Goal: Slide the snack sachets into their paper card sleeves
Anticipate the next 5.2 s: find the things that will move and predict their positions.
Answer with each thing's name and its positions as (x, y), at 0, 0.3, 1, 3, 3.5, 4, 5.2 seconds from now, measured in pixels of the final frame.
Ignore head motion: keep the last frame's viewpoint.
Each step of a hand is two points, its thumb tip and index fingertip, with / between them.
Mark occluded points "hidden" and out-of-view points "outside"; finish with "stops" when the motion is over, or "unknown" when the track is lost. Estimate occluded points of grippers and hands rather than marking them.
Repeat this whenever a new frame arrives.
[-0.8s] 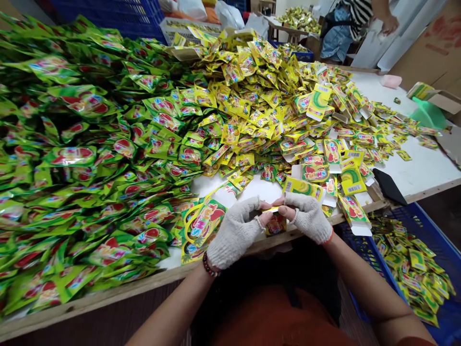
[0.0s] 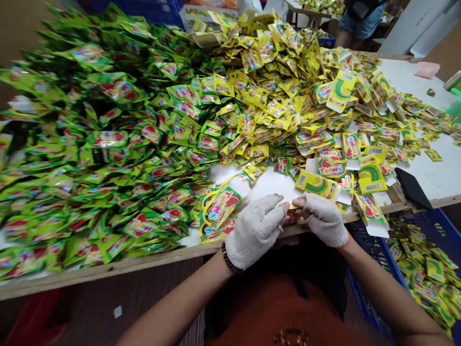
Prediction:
yellow-green card sleeve: (223, 204) (232, 196) (243, 199) hidden hidden hidden hidden
yellow-green card sleeve: hidden hidden hidden (234, 203) (268, 203) (268, 212) hidden
yellow-green card sleeve: hidden hidden hidden (208, 230) (208, 230) (208, 230) (227, 227)
left hand: (281, 218)/(290, 207) (230, 203)/(220, 180) (250, 209)/(245, 179) (239, 203)/(240, 192) (263, 204)/(260, 184) (262, 206)/(261, 196) (229, 217)/(231, 214)
right hand: (300, 210)/(292, 203) (336, 213)/(328, 195) (273, 214)/(275, 205) unknown

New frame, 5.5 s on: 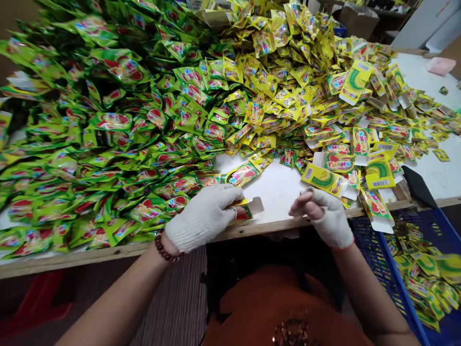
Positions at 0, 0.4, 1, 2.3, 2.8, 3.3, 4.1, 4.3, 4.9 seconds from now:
yellow-green card sleeve: (242, 210) (269, 203) (264, 208) (265, 212) hidden hidden hidden hidden hidden
yellow-green card sleeve: (243, 174) (243, 174) (243, 174) (243, 174) (253, 179) (271, 204) (272, 207) (273, 209) outside
left hand: (241, 208)/(240, 209) (264, 204)/(255, 190) (257, 202)/(260, 193) (254, 220)/(265, 214) (256, 186)/(249, 175) (267, 202)/(265, 186) (264, 198)/(268, 194) (260, 210)/(272, 204) (265, 181)/(268, 171)
right hand: (308, 202)/(300, 201) (278, 199)/(278, 189) (273, 199)/(269, 200) (278, 215)/(265, 212) (398, 182)/(370, 186) (279, 193)/(280, 188) (276, 195)/(273, 197) (281, 204)/(272, 205) (379, 176)/(364, 166)

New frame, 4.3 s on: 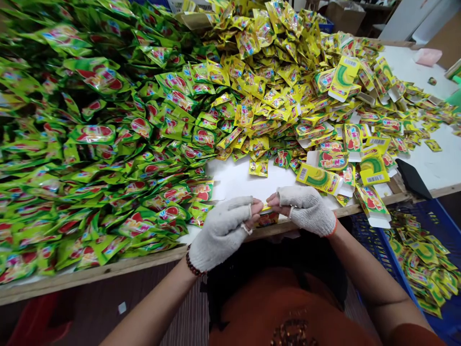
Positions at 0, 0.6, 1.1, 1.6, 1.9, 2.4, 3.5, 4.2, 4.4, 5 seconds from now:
yellow-green card sleeve: (267, 213) (460, 191) hidden hidden hidden hidden hidden hidden hidden hidden
yellow-green card sleeve: (318, 179) (318, 179) (318, 179) (318, 179) (318, 179) (318, 179) (318, 179) (324, 184) (310, 183) (271, 187)
bunch of small yellow sachets: (259, 167) (259, 167) (266, 172) (290, 189) (289, 190) (289, 191) (303, 199) (376, 192) (365, 194) (314, 192)
left hand: (255, 216)/(266, 208) (259, 184)/(261, 174) (267, 171)/(266, 170) (280, 158)/(287, 152) (282, 158)/(279, 164) (290, 189)/(285, 183) unknown
right hand: (275, 207)/(267, 210) (373, 173)/(357, 164) (297, 189)/(291, 182) (291, 193)/(291, 191) (291, 190)/(288, 189) (287, 189)/(290, 190) (306, 189)/(303, 188) (371, 185)/(363, 179) (353, 188)/(345, 187) (301, 188)/(297, 184)

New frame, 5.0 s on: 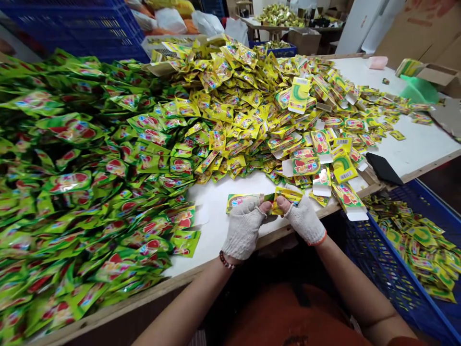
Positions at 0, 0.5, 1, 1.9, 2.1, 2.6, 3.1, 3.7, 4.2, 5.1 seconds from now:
yellow-green card sleeve: (246, 203) (253, 201) (245, 200) (254, 205) (255, 205) (256, 204) (255, 202) (256, 224) (250, 227) (250, 227)
bunch of small yellow sachets: (287, 199) (284, 197) (269, 198) (274, 194) (275, 193) (273, 197) (266, 195) hidden hidden hidden
bunch of small yellow-green sachets: hidden hidden hidden hidden hidden hidden hidden hidden (271, 189) (256, 191)
left hand: (275, 203)/(273, 206) (264, 195)/(263, 206) (265, 200)/(266, 198) (248, 213)/(252, 196) (252, 213)/(254, 199) (254, 212)/(256, 192) (254, 209)/(252, 187) (262, 209)/(255, 205) (267, 172)/(267, 170) (247, 183)/(248, 189)
right hand: (274, 198)/(273, 195) (275, 196)/(277, 190) (264, 198)/(264, 192) (270, 192)/(271, 190) (269, 190)/(270, 187) (272, 196)/(270, 200) (267, 202)/(264, 199) (273, 189)/(275, 193) (271, 195)/(272, 197) (266, 190)/(275, 192)

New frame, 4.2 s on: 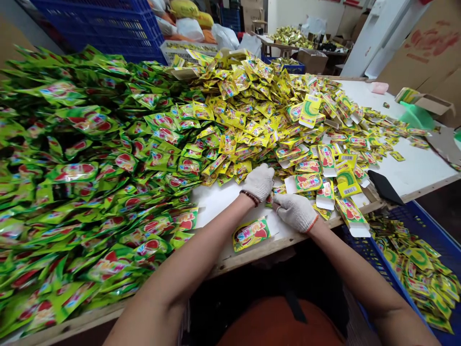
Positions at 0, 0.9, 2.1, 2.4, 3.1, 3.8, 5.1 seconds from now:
yellow-green card sleeve: (308, 182) (308, 182) (290, 179) (264, 211) (267, 208) (268, 212) (268, 206)
bunch of small yellow-green sachets: (274, 197) (262, 198) (308, 201) (285, 221) (294, 202) (284, 208) (281, 200)
left hand: (272, 180)/(272, 178) (254, 190)/(254, 196) (295, 189)/(292, 183) (252, 192)/(267, 197) (259, 217)/(265, 196) (259, 218)/(268, 200) (264, 215)/(265, 194)
right hand: (275, 203)/(274, 206) (271, 198)/(280, 201) (307, 200)/(298, 191) (289, 223)/(279, 223) (288, 195)/(290, 193) (279, 207)/(280, 210) (280, 199)/(278, 194)

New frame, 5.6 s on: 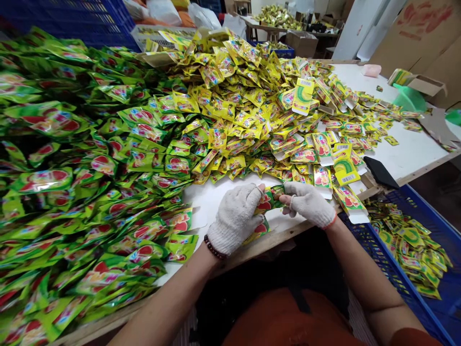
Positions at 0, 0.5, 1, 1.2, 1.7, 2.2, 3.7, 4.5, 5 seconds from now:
yellow-green card sleeve: (264, 201) (262, 204) (245, 209) (241, 212) (241, 212) (241, 212) (241, 212) (241, 212) hidden
yellow-green card sleeve: hidden hidden hidden hidden hidden hidden (280, 148) (252, 185) (264, 189)
bunch of small yellow sachets: hidden hidden hidden hidden (276, 168) (266, 177) (309, 165) (286, 170) (276, 182)
left hand: (258, 211)/(264, 187) (254, 211)/(262, 189) (252, 190)/(246, 188) (246, 175)/(242, 170) (250, 174)/(247, 174) (240, 172)/(238, 174) (270, 154)/(272, 148) (249, 194)/(250, 172) (254, 200)/(257, 178)
right hand: (277, 200)/(280, 203) (269, 210)/(262, 211) (274, 177)/(269, 176) (274, 178)/(270, 169) (281, 166)/(276, 166) (274, 176)/(276, 180) (305, 162)/(304, 155) (288, 167)/(283, 167) (269, 184)/(268, 182)

